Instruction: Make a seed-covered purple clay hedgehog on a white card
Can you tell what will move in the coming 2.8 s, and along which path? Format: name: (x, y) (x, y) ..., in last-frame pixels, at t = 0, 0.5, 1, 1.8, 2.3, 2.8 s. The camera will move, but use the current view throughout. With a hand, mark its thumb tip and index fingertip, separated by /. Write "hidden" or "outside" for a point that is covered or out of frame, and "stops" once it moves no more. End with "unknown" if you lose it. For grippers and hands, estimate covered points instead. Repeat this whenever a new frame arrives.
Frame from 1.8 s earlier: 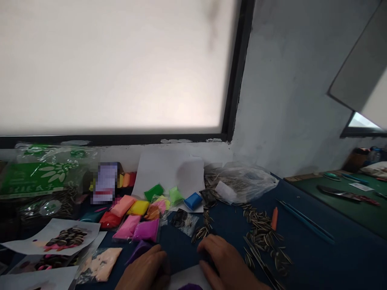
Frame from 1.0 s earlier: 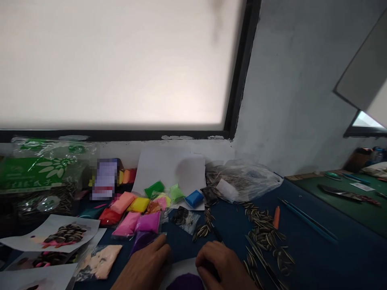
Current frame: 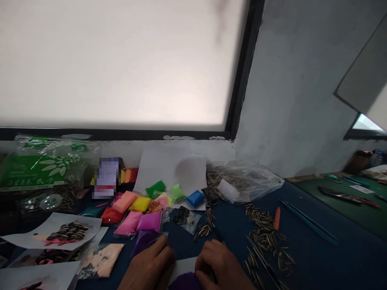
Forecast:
right hand: (204, 274)/(198, 275) (203, 276)/(193, 278) (201, 273)/(195, 279) (199, 268)/(205, 278) stops

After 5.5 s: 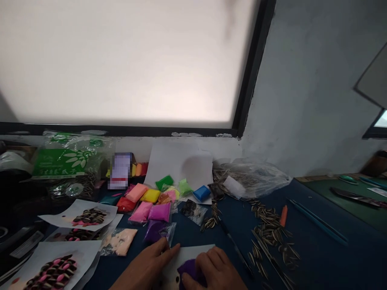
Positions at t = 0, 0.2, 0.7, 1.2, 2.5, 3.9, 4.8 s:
white card with purple clay hedgehog: (187, 271) (187, 273) (189, 285) (189, 285) (189, 285) (180, 277) (176, 279)
left hand: outside/(187, 242) outside/(188, 245) (176, 250)/(186, 232) (192, 266)/(195, 254) (184, 255)/(179, 261) (164, 249)/(171, 243) (164, 252)/(172, 244)
right hand: (186, 270)/(193, 274) (185, 273)/(188, 276) (200, 263)/(195, 267) (189, 280)/(182, 282) (199, 261)/(194, 269) (194, 281)/(190, 280) (191, 274)/(184, 274)

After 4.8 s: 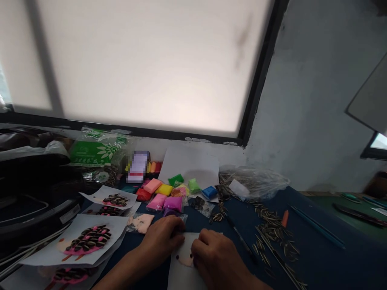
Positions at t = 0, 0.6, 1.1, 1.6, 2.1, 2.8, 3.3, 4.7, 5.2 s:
left hand: (177, 238)/(184, 233) (178, 237)/(184, 232) (177, 238)/(184, 232) (177, 237)/(183, 232) (178, 238)/(183, 232) (177, 237)/(183, 231) (177, 237)/(183, 232) (177, 245)/(181, 238) (177, 246)/(181, 239)
right hand: (202, 258)/(195, 257) (200, 260)/(194, 261) (196, 257)/(195, 264) (202, 259)/(195, 265) (203, 259)/(195, 263) (200, 259)/(195, 264) (200, 257)/(197, 264) (191, 260)/(188, 260) (194, 256)/(198, 262)

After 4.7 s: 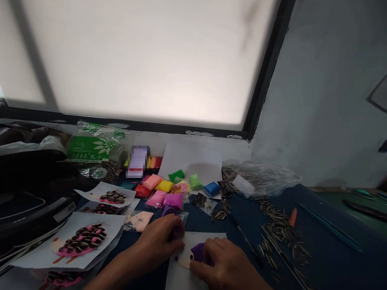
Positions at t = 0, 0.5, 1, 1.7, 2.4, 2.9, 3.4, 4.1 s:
right hand: (191, 261)/(188, 260) (195, 259)/(199, 264) (196, 258)/(197, 263) (203, 265)/(204, 269) (207, 271)/(198, 275) (197, 264)/(197, 266) (197, 251)/(199, 269) (200, 254)/(197, 261)

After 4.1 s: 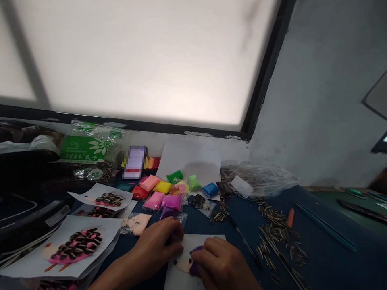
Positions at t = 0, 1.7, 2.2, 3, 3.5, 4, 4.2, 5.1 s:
white card with purple clay hedgehog: (190, 263) (194, 260) (194, 259) (189, 259) (191, 257) (194, 256) (197, 256) (200, 256)

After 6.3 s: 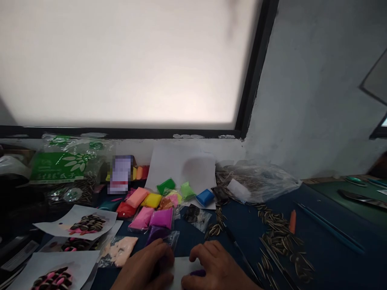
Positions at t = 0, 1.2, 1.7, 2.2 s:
white card with purple clay hedgehog: (182, 276) (195, 280) (196, 281) (197, 277)
left hand: (158, 277)/(168, 269) (164, 263)/(171, 263) unknown
right hand: (182, 276)/(187, 278) (206, 270)/(204, 258) (218, 263)/(213, 266) (211, 257)/(203, 246)

